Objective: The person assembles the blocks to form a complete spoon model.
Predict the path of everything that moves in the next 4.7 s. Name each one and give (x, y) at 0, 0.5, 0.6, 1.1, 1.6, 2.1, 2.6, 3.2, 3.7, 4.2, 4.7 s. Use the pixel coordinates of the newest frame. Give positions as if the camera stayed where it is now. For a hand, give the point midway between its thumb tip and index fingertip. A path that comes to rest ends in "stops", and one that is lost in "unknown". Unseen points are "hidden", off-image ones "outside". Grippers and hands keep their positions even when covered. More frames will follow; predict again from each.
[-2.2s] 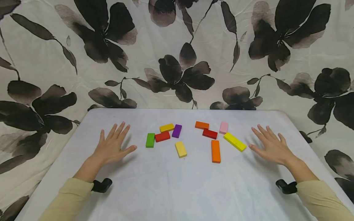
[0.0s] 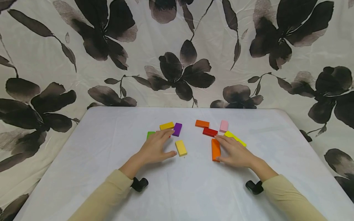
long orange block: (216, 150) (216, 150) (216, 150) (216, 150) (216, 150) (213, 151) (203, 155) (196, 158) (193, 159) stops
left hand: (168, 141) (175, 146) stops
right hand: (207, 147) (207, 148) (207, 148) (207, 149) (207, 149) (204, 150) (195, 155) (187, 158) (184, 159) stops

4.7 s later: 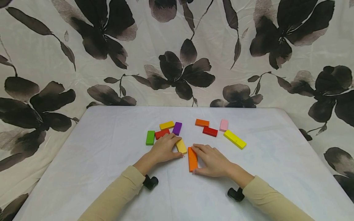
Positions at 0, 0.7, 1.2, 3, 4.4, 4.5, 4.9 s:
pale yellow block: (181, 146) (181, 147) (181, 147) (188, 142) stops

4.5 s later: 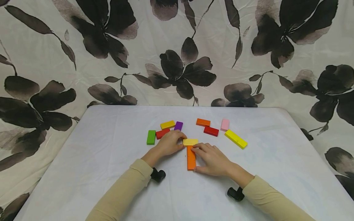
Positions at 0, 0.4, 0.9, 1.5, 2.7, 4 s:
right hand: (184, 159) (185, 158) (185, 158) (185, 157) (202, 132) (203, 131)

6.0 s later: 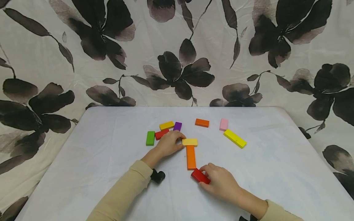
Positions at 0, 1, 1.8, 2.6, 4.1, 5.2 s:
red block: (201, 177) (199, 180) (195, 181) (194, 180) stops
left hand: (178, 142) (178, 142) (178, 142) (178, 142) (177, 142) (182, 153)
right hand: (192, 177) (191, 177) (188, 182) (185, 182) (185, 177) (196, 157)

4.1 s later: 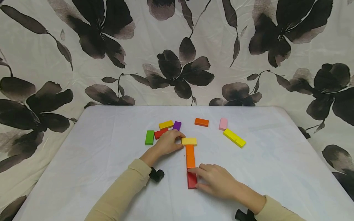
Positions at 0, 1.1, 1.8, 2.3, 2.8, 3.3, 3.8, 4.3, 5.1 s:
short orange block: (201, 122) (201, 122) (201, 122) (201, 122) (201, 122) (202, 122) (202, 123) (203, 129) (206, 141)
left hand: (177, 142) (181, 153) (184, 155) (184, 156) unknown
right hand: (185, 177) (196, 156) (199, 142) (198, 130) (198, 122) (196, 121) (195, 123) unknown

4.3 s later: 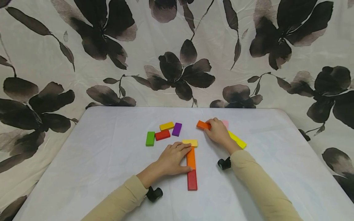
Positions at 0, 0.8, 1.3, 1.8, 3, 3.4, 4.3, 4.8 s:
short orange block: (204, 130) (207, 142) (209, 157) (208, 175) (204, 200) (203, 201) (197, 204) (195, 202)

